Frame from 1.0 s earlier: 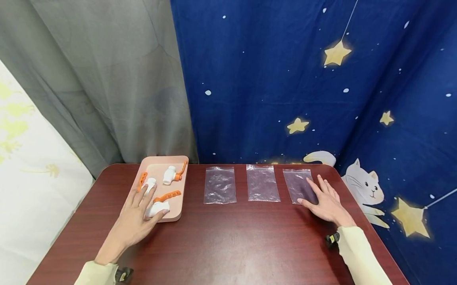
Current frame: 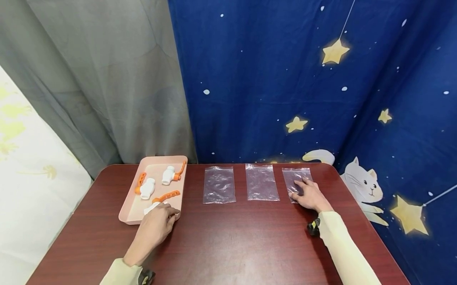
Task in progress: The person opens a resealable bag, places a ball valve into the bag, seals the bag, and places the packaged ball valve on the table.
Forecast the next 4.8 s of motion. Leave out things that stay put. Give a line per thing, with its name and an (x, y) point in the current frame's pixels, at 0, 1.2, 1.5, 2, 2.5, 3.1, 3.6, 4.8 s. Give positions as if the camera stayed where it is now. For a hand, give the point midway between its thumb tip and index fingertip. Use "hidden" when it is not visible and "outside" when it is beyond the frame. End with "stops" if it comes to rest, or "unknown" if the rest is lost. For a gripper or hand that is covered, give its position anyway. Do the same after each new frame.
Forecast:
clear resealable plastic bag: (298, 184) (299, 198) (298, 199) (299, 200) (299, 200) (299, 200) (298, 200) (291, 190)
right hand: (289, 189) (290, 203) (293, 198) (304, 184) (301, 190) (300, 186) (299, 185) (298, 173)

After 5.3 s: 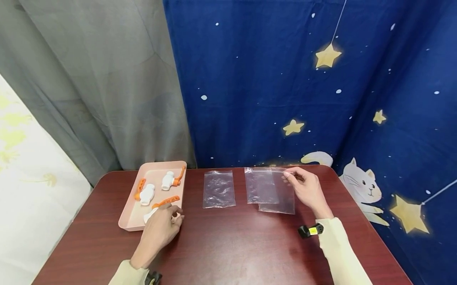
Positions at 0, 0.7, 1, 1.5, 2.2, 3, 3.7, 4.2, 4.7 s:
clear resealable plastic bag: (276, 192) (252, 198) (246, 202) (243, 209) (234, 208) stops
left hand: (178, 216) (212, 184) (223, 183) (224, 199) (228, 205) stops
right hand: (280, 174) (251, 181) (242, 185) (236, 191) (238, 189) (230, 201) (228, 210) (230, 205) (233, 207)

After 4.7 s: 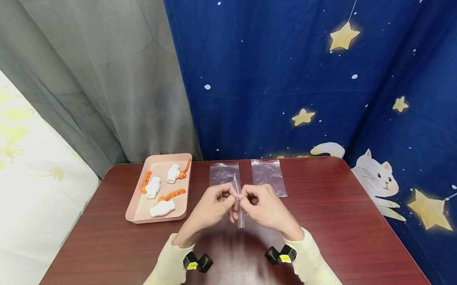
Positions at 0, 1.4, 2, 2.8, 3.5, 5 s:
clear resealable plastic bag: (239, 206) (238, 204) (239, 202) (248, 197) (251, 196) (252, 197)
left hand: (233, 202) (212, 204) (216, 202) (218, 195) (186, 185) (172, 205)
right hand: (239, 204) (255, 202) (246, 194) (251, 183) stops

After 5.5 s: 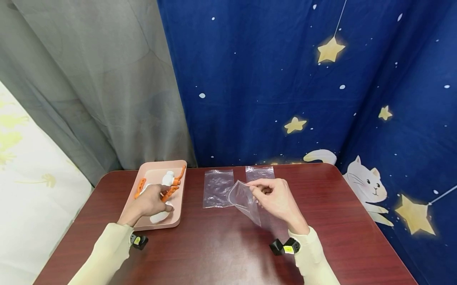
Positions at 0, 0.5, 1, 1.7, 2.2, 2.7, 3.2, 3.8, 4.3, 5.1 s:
white ball valve with orange handle: (162, 208) (171, 199) (188, 192) (208, 187) (216, 185) (228, 189) (233, 194) (234, 196) (234, 198) (237, 201)
left hand: (168, 201) (171, 188) (182, 180) (201, 177) (207, 177) (219, 184) (226, 189) (229, 191) (229, 195) (232, 198)

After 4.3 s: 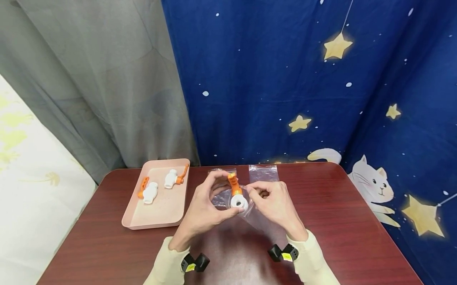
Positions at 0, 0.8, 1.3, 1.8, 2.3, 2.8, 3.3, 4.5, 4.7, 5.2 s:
clear resealable plastic bag: (247, 207) (246, 205) (246, 205) (244, 205) (240, 205) (239, 211) (234, 215) (229, 214) (231, 214) (233, 215)
white ball valve with orange handle: (239, 199) (242, 202) (244, 202) (242, 203) (239, 206) (238, 215) (233, 221) (230, 220) (234, 220) (236, 221)
left hand: (233, 194) (236, 197) (234, 194) (232, 196) (225, 194) (223, 191) (225, 198) (208, 193) (212, 201) (207, 204)
right hand: (243, 191) (241, 191) (242, 188) (240, 189) (240, 190) (239, 190) (234, 199) (236, 208) (237, 207) (240, 202)

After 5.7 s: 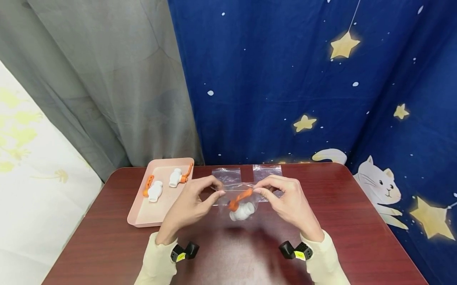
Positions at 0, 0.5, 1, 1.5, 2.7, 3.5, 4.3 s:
clear resealable plastic bag: (240, 202) (239, 200) (240, 201) (241, 202) (242, 212) (243, 210) (239, 207)
white ball valve with orange handle: (241, 207) (241, 206) (243, 207) (241, 209) (242, 219) (243, 216) (241, 214)
left hand: (220, 194) (220, 183) (219, 187) (222, 188) (236, 197) (236, 196) (230, 192)
right hand: (250, 192) (254, 188) (254, 186) (254, 186) (238, 198) (239, 199) (244, 196)

